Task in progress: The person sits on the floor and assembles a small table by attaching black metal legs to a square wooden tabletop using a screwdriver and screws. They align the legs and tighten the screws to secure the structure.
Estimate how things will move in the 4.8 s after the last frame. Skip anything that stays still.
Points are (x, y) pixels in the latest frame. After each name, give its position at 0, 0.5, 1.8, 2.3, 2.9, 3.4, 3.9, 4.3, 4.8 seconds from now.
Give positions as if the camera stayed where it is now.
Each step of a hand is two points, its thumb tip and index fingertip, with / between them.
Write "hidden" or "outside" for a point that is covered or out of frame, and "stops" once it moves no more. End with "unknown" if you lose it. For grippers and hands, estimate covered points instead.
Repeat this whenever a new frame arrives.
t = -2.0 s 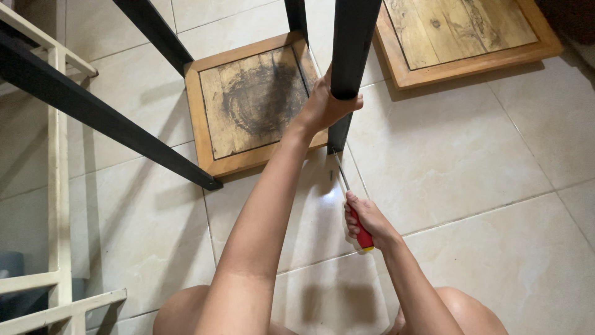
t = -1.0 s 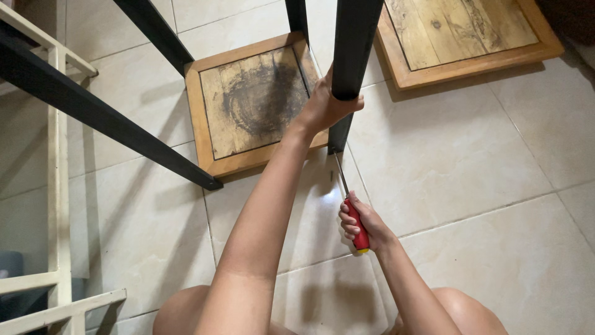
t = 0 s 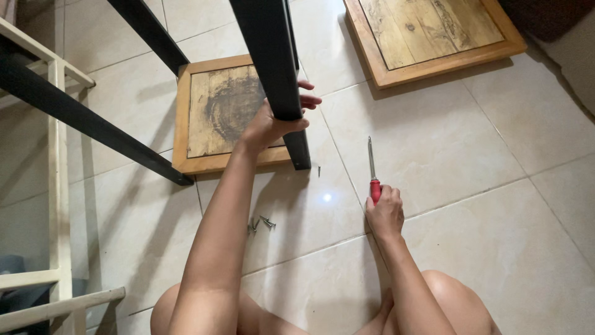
wooden table with black metal legs: (237, 112) (228, 119) (278, 98) (286, 100) (263, 108) (259, 99) stops
metal screw: (319, 171) (319, 171) (319, 171) (319, 171) (319, 171) (319, 171) (319, 171) (298, 181) (274, 192)
left hand: (309, 127)/(312, 89) (295, 158)/(297, 113) (262, 158)/(252, 142) (263, 188)/(236, 148) (204, 125)/(170, 100) (193, 120)/(165, 103) (189, 129)/(158, 99) (188, 130)/(161, 112) (180, 131)/(149, 112)
right hand: (368, 199)/(381, 189) (332, 188)/(329, 175) (234, 153)/(248, 116) (265, 203)/(273, 150) (338, 320)/(339, 305) (406, 271)/(423, 285) (321, 201)/(322, 188) (315, 185)/(310, 179) (270, 195)/(271, 194)

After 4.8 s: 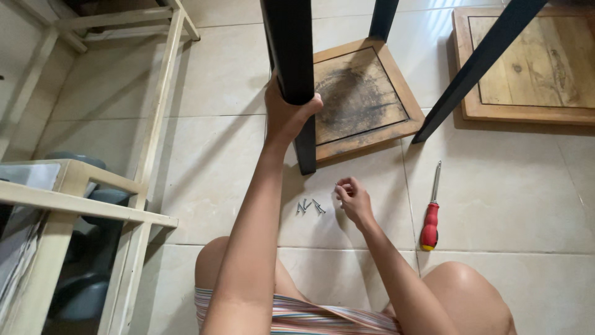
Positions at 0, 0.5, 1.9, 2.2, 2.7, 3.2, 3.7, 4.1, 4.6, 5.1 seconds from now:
red-handled screwdriver: (432, 209) (432, 209) (432, 209) (432, 209) (430, 205) (346, 225) (335, 224) stops
metal screw: (338, 185) (308, 170) (314, 165) (317, 165) (312, 170) (314, 172) stops
left hand: (320, 97)/(303, 74) (319, 100)/(306, 80) (324, 132)/(283, 96) (294, 172)/(296, 171) (315, 175)/(318, 176) stops
right hand: (338, 186)/(338, 186) (315, 172)/(315, 175) (321, 167)/(316, 171) (330, 165)/(322, 172) (422, 214)/(442, 205) (348, 238)/(351, 219) (339, 238)/(342, 218) stops

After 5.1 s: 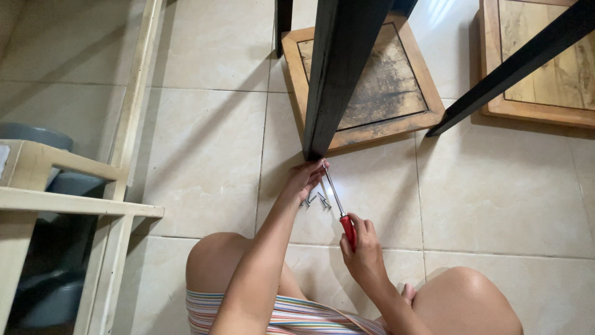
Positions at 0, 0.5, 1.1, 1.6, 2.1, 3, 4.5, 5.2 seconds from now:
red-handled screwdriver: (346, 221) (347, 222) (343, 221) (336, 219) (334, 219) (328, 220) (320, 222) (325, 218)
metal screw: (323, 162) (323, 163) (320, 162) (319, 157) (309, 159) stops
left hand: (321, 161)/(323, 162) (321, 161)/(323, 162) (319, 159)/(319, 161) (319, 156)/(295, 152) (334, 71)/(296, 14) (324, 77)/(298, 31) (331, 74)/(301, 33) (327, 69)/(299, 35)
right hand: (345, 235)/(350, 213) (345, 235)/(351, 213) (337, 232)/(351, 230) (327, 228)/(332, 229) (324, 221)/(326, 219) (320, 218)/(326, 221) (317, 220)/(316, 226) (317, 221)/(324, 223)

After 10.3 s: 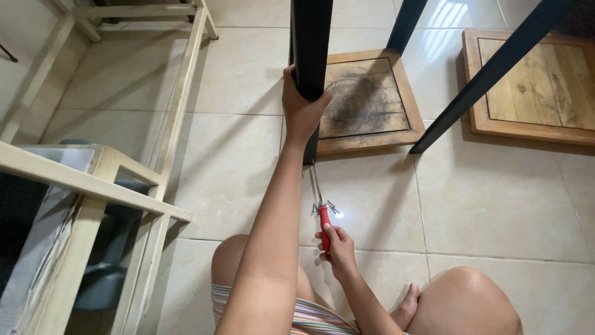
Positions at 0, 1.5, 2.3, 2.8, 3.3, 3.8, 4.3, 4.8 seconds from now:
red-handled screwdriver: (324, 213) (327, 211) (331, 211) (323, 210) (330, 207) (332, 208) (329, 208) (334, 207)
right hand: (327, 226)/(325, 231) (336, 212)/(324, 220) (331, 215)/(329, 223) (314, 220)/(325, 222) (335, 210)/(324, 215) (334, 206)/(335, 213) (334, 204)/(324, 214) (325, 208)/(332, 213)

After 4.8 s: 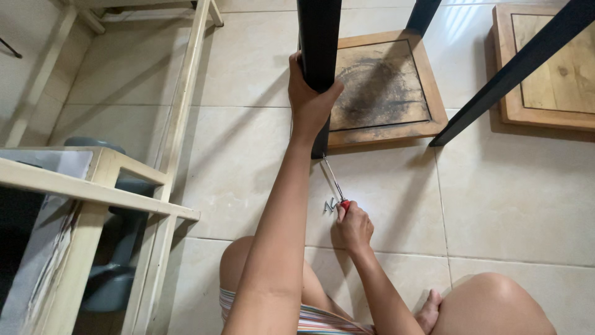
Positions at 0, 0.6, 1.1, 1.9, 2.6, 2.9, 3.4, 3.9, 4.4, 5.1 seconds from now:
red-handled screwdriver: (345, 205) (322, 206) (340, 204) (335, 208) stops
right hand: (336, 205)/(343, 211) (330, 194)/(317, 212) (336, 204)/(342, 208) (341, 195)/(329, 211) (334, 207)/(341, 204) (338, 203)/(335, 219) (341, 203)/(337, 216) (344, 197)/(330, 206) (335, 200)/(327, 209) (330, 205)/(336, 207)

